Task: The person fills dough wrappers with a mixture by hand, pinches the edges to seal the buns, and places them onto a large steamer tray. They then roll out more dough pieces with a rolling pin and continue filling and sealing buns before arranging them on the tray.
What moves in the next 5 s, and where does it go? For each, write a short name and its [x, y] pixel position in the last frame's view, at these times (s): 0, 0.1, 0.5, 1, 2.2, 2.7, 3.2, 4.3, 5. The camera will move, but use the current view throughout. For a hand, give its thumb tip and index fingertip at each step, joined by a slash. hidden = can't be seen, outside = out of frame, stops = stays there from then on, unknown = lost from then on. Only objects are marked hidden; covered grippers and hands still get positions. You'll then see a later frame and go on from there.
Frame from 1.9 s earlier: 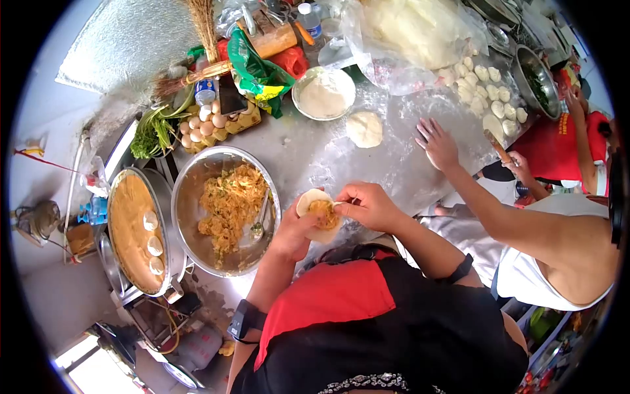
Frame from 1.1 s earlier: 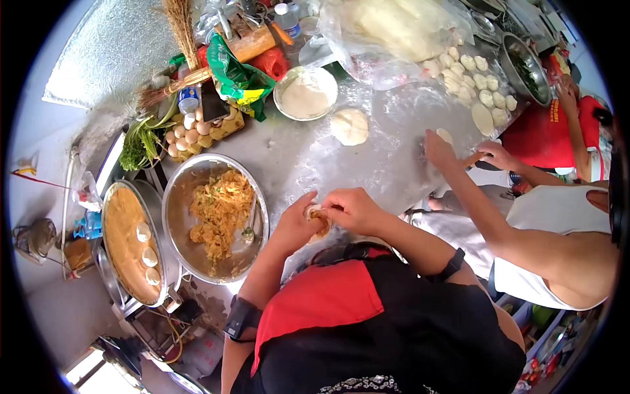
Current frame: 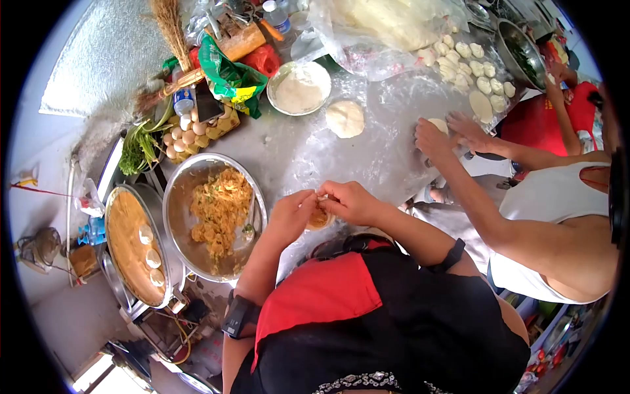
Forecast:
white dough bun with filling: [317, 216] [317, 209] [315, 209] [318, 215] [311, 229] [307, 222] [296, 226] [181, 283] [152, 290]
left hand: [311, 201]/[313, 193] [310, 201]/[314, 192] [316, 205]/[319, 191] [316, 208]/[325, 196] [297, 185]/[337, 210] [281, 196]/[315, 201] [268, 204]/[301, 200] [186, 291]/[172, 270] [156, 288]/[148, 285]
right hand: [323, 203]/[324, 197] [325, 200]/[325, 194] [325, 204]/[326, 197] [323, 210]/[321, 203] [319, 230]/[323, 226] [319, 225]/[313, 217] [305, 229]/[298, 219] [174, 277]/[179, 269] [181, 276]/[186, 264]

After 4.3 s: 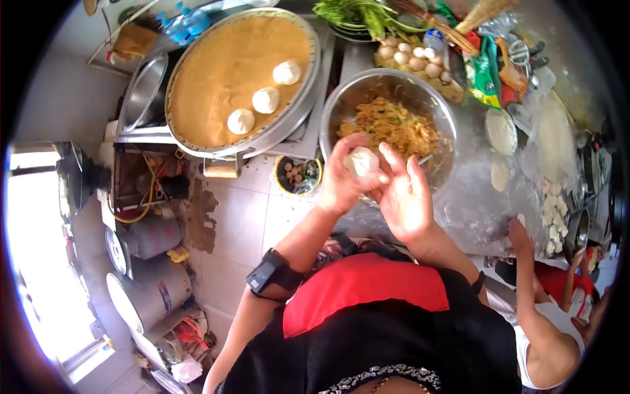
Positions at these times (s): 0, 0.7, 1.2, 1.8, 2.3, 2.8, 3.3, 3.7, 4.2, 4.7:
white dough bun with filling: [361, 163] [214, 127] [217, 131] stops
white dough wrapper / bun: [500, 174] [500, 174] [500, 174] [501, 174] [496, 172] [512, 184] [495, 198] [476, 195] [480, 224] [472, 229]
left hand: [389, 180]/[364, 139] [223, 131]/[215, 118] [224, 134]/[219, 124] [279, 150]/[271, 133] [351, 141]/[344, 126] [377, 146]/[373, 131] [443, 162]/[439, 143] [477, 196]/[470, 188] [498, 214]/[485, 214] [486, 217]/[479, 217]
right hand: [417, 156]/[381, 148] [402, 160]/[378, 151] [464, 174]/[440, 161] [507, 180]/[511, 188] [506, 171]/[506, 177] [517, 185]/[516, 187] [506, 200]/[500, 190] [507, 205]/[498, 187] [505, 218]/[493, 214] [496, 229]/[488, 218]

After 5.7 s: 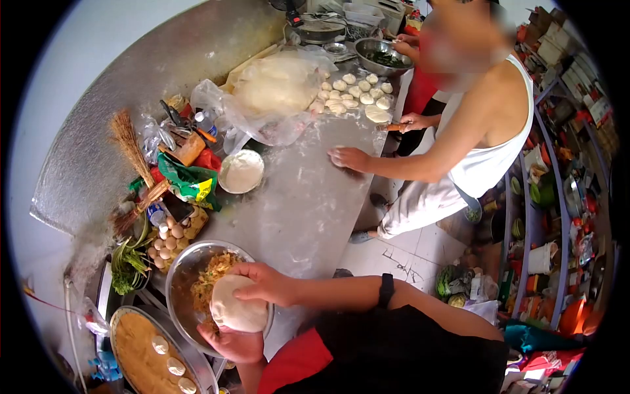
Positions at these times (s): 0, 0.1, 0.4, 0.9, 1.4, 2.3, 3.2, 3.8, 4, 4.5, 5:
white dough wrapper / bun: [238, 303] [232, 305] [226, 325] [209, 342] [201, 360] [200, 362] [213, 337] [209, 339] [207, 336] [201, 339] [215, 339]
metal spoon: [246, 277] [246, 277] [246, 277] [244, 295] [262, 301] [254, 316] [215, 310] [220, 309] [222, 315] [226, 326] [243, 306]
left hand: [204, 321]/[220, 289] [212, 316]/[221, 292] [206, 327]/[216, 303] [184, 355]/[188, 330] [179, 375]/[183, 348] [184, 373]/[187, 353] [207, 339]/[204, 323] [204, 346]/[201, 326] [204, 339]/[198, 324] [189, 346]/[190, 327] [206, 342]/[208, 326]
right hand: [237, 295]/[225, 281] [230, 301]/[217, 290] [220, 323]/[207, 313] [243, 289]/[237, 279] [247, 288]/[250, 287] [254, 310]/[256, 313] [224, 320]/[221, 318] [232, 322]/[224, 319] [237, 327]/[228, 322] [238, 334]/[229, 330] [238, 314]/[233, 307]

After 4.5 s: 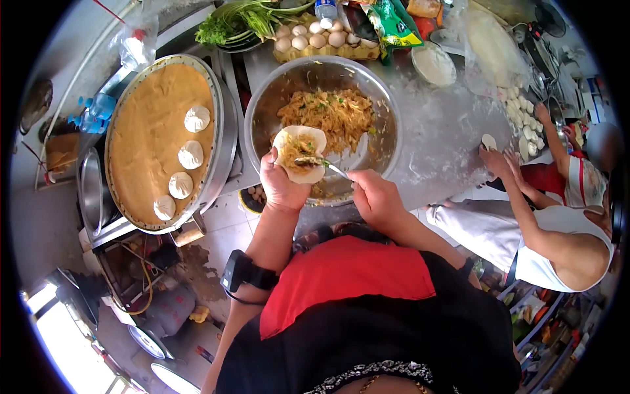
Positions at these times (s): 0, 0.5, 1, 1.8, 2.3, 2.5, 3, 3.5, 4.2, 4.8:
white dough wrapper / bun: [299, 154] [314, 168] [333, 180] [339, 183] [339, 178] [340, 179] [350, 178] [376, 192] [387, 178] [383, 185]
metal spoon: [325, 164] [351, 160] [357, 144] stops
left hand: [276, 151]/[295, 130] [304, 163]/[316, 147] [338, 183]/[340, 162] [340, 182]/[343, 168] [335, 170]/[336, 161] [335, 168]/[333, 156] [348, 173]/[355, 162] [378, 189]/[384, 180] [387, 180]/[385, 163] [371, 152]/[388, 168]
right hand: [358, 188]/[352, 175] [359, 165]/[359, 155] [354, 167]/[353, 167] [352, 174]/[351, 168] [351, 168]/[351, 164] [349, 169]/[348, 165] [370, 180]/[367, 168] [392, 192]/[389, 186] [401, 184]/[398, 173] [394, 187]/[393, 179]

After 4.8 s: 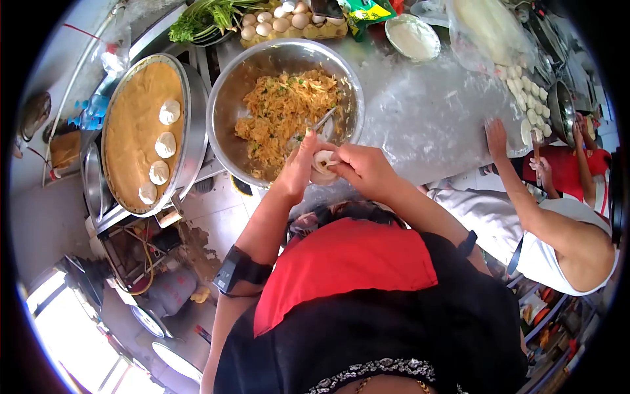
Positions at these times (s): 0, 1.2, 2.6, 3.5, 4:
white dough wrapper / bun: [324, 166] [323, 171] [360, 169] [321, 143] [184, 183]
left hand: [307, 132]/[336, 149] [307, 126]/[344, 150] [329, 124]/[372, 133] [278, 128]/[305, 118] [193, 181]/[186, 164]
right hand: [335, 169]/[335, 160] [334, 174]/[335, 165] [378, 168]/[374, 161] [346, 104]/[307, 117] [200, 160]/[203, 147]

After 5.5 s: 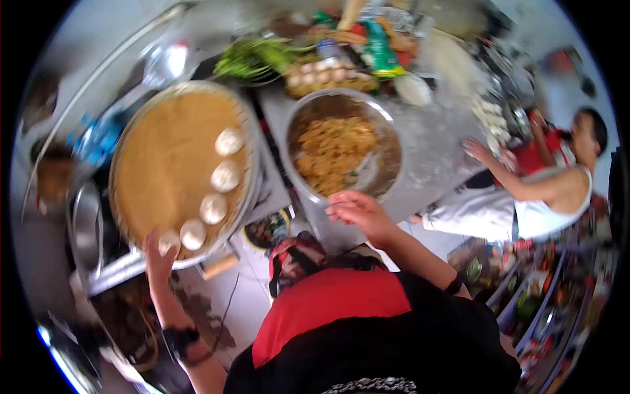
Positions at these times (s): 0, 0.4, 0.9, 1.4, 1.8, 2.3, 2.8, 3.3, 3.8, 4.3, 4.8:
white bowl of flour: [411, 88] [411, 88] [411, 88] [411, 88] [411, 88] [423, 100] [418, 83] stops
left hand: [171, 248]/[156, 229] [154, 254]/[148, 246] [290, 227]/[271, 220] [343, 178]/[324, 177] [365, 173]/[357, 177] [362, 185]/[360, 191] [361, 175]/[353, 181] [367, 168]/[356, 172] [390, 169]/[372, 173] [386, 187]/[373, 188] [385, 194]/[370, 197]
right hand: [339, 208]/[331, 200] [408, 159]/[400, 154] [435, 129]/[429, 127] [442, 130]/[441, 127] [431, 117]/[432, 116] [430, 115]/[426, 113] [438, 92]/[436, 93] [430, 135]/[433, 122] [423, 122]/[424, 118] [450, 122]/[457, 112] [439, 152]/[443, 139]

